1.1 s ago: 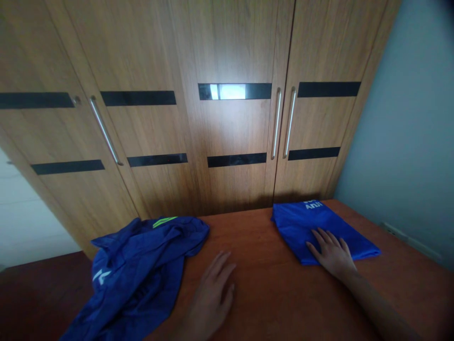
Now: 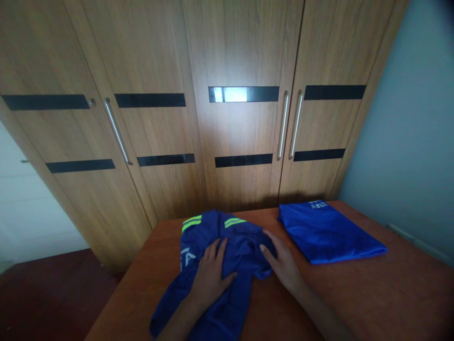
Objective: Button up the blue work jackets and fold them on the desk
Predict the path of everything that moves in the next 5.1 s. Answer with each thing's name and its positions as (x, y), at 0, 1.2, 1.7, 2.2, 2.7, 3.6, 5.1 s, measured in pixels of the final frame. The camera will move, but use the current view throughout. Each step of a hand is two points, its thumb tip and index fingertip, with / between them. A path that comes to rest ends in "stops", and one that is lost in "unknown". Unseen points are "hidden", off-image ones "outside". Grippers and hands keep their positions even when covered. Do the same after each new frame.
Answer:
blue work jacket with neon reflective stripes: (216, 270) (237, 271) (216, 274) (214, 272) (221, 272) (209, 274) (220, 269)
left hand: (231, 273)/(227, 239) (217, 276)/(228, 265) (179, 255)/(186, 251) (275, 290)/(271, 250) (235, 222)/(229, 216) unknown
right hand: (262, 247)/(262, 232) (294, 243)/(286, 239) (273, 261)/(269, 247) (281, 258)/(272, 243) (264, 276)/(258, 257) (288, 254)/(280, 253) (294, 144)/(283, 138)

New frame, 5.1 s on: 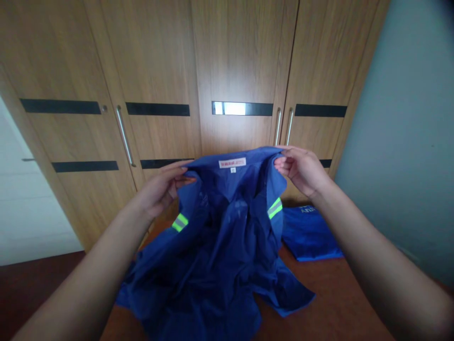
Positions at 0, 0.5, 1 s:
blue work jacket with neon reflective stripes: (220, 251) (247, 224) (243, 264)
left hand: (188, 173)/(195, 165) (231, 133)/(229, 102) (224, 226)/(225, 213)
right hand: (281, 155)/(273, 150) (264, 114)/(259, 93) (249, 222)/(241, 210)

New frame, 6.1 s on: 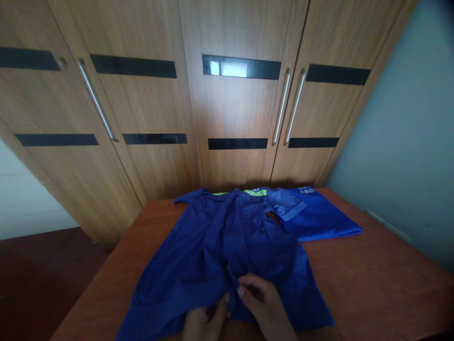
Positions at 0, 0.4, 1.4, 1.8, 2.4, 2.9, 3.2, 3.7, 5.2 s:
right hand: (239, 286)/(232, 287) (237, 292)/(233, 290) (232, 304)/(236, 316) (235, 294)/(240, 305) (232, 265)/(231, 261) (246, 270)/(243, 271) (246, 261)/(248, 269) (249, 258)/(250, 257) (242, 257)/(240, 258)

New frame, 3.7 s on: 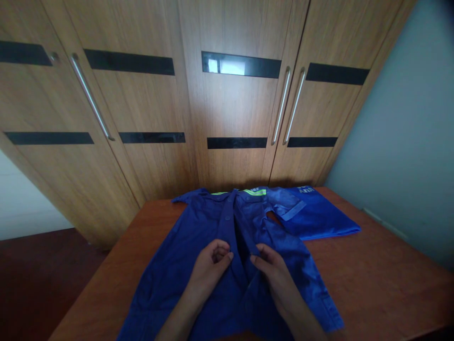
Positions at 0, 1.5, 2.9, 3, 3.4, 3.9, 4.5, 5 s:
blue work jacket with neon reflective stripes: (233, 258) (234, 256) (233, 257) (233, 257) (233, 257) (231, 251) (233, 242) (233, 244)
left hand: (235, 254)/(230, 251) (231, 263)/(240, 262) (233, 260)/(236, 262) (233, 261)/(236, 264) (235, 265)/(237, 268) (233, 236)/(234, 242) (228, 228)/(230, 227) (231, 224)/(233, 225)
right hand: (250, 258)/(251, 258) (243, 258)/(241, 258) (243, 259)/(242, 263) (243, 258)/(244, 261) (244, 262)/(243, 267) (240, 231)/(236, 227) (245, 226)/(242, 225) (241, 220)/(241, 221)

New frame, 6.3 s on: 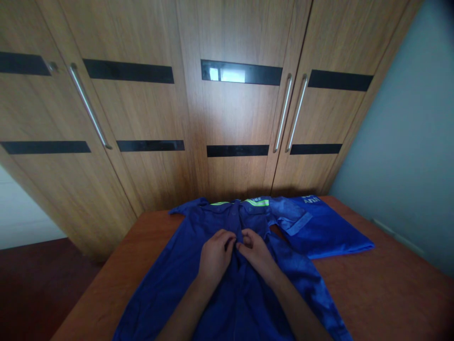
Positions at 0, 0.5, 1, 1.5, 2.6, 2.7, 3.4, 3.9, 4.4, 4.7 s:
left hand: (232, 240)/(238, 241) (231, 240)/(236, 241) (238, 240)/(239, 239) (236, 242)/(238, 243) (234, 263)/(235, 273) (233, 252)/(235, 259) (237, 228)/(238, 226) (236, 232)/(238, 227) (218, 242)/(224, 230) (230, 231)/(230, 233)
right hand: (237, 245)/(237, 240) (242, 241)/(236, 238) (243, 242)/(238, 241) (243, 241)/(242, 244) (237, 240)/(238, 239) (239, 242)/(239, 241) (246, 230)/(244, 234) (244, 225)/(248, 232) (243, 226)/(243, 229) (243, 227)/(247, 227)

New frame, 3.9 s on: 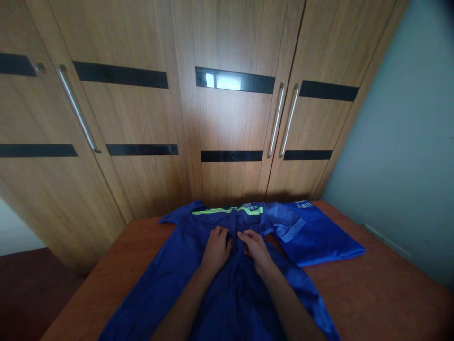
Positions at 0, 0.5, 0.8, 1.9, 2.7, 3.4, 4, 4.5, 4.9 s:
left hand: (229, 240)/(232, 235) (211, 251)/(217, 238) (224, 239)/(224, 241) (224, 221)/(227, 222) (226, 224)/(226, 224) (229, 233)/(234, 230) (229, 231)/(228, 227) (232, 235)/(233, 230) (231, 237)/(234, 232)
right hand: (237, 233)/(242, 240) (237, 234)/(236, 237) (237, 235)/(241, 234) (244, 226)/(243, 218) (237, 231)/(233, 224) (230, 240)/(232, 229) (227, 246)/(226, 229) (237, 233)/(233, 234) (239, 232)/(235, 236)

